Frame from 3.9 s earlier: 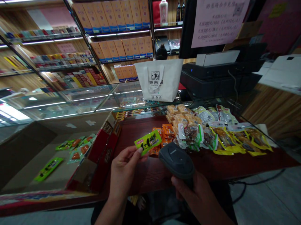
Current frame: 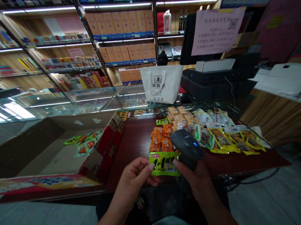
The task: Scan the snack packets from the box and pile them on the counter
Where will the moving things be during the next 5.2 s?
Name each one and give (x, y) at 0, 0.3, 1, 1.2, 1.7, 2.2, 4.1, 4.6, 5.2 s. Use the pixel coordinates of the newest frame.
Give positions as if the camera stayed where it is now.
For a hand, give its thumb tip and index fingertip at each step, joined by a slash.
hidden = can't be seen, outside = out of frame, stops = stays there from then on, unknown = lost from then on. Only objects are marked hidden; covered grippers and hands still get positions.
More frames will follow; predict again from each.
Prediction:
dark gray barcode scanner: (187, 148) (188, 145) (170, 155) (170, 154) (174, 153) (183, 161) hidden hidden (183, 148)
lime green snack packet: (164, 163) (158, 150) (146, 134) (146, 134) (146, 125) hidden (162, 122) stops
lime green snack packet: (72, 141) (72, 141) (72, 141) (72, 141) (72, 141) (72, 141) (76, 144) (74, 127) (160, 166)
left hand: (156, 164)/(154, 169) (152, 154)/(149, 156) (143, 141)/(140, 142) (143, 140)/(140, 142) (143, 129)/(141, 130) unknown
right hand: (174, 160)/(175, 152) (176, 155)/(177, 157) (163, 164)/(166, 166) (163, 164)/(168, 171) (168, 164)/(173, 168) (176, 168)/(179, 172) unknown

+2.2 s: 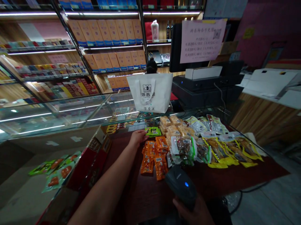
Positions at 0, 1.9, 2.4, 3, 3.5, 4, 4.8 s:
dark gray barcode scanner: (181, 186) hidden hidden (180, 179) (194, 180) (195, 180) (171, 190)
lime green snack packet: (41, 168) (45, 175) (35, 158) (151, 217) (162, 212) (159, 195) (140, 165)

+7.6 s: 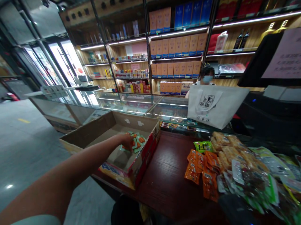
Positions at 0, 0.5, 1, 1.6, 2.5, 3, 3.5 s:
dark gray barcode scanner: hidden hidden hidden (254, 211) (291, 222) (245, 213) (242, 208)
lime green snack packet: (132, 139) (147, 146) (179, 158) outside (231, 198) (205, 163) (204, 162)

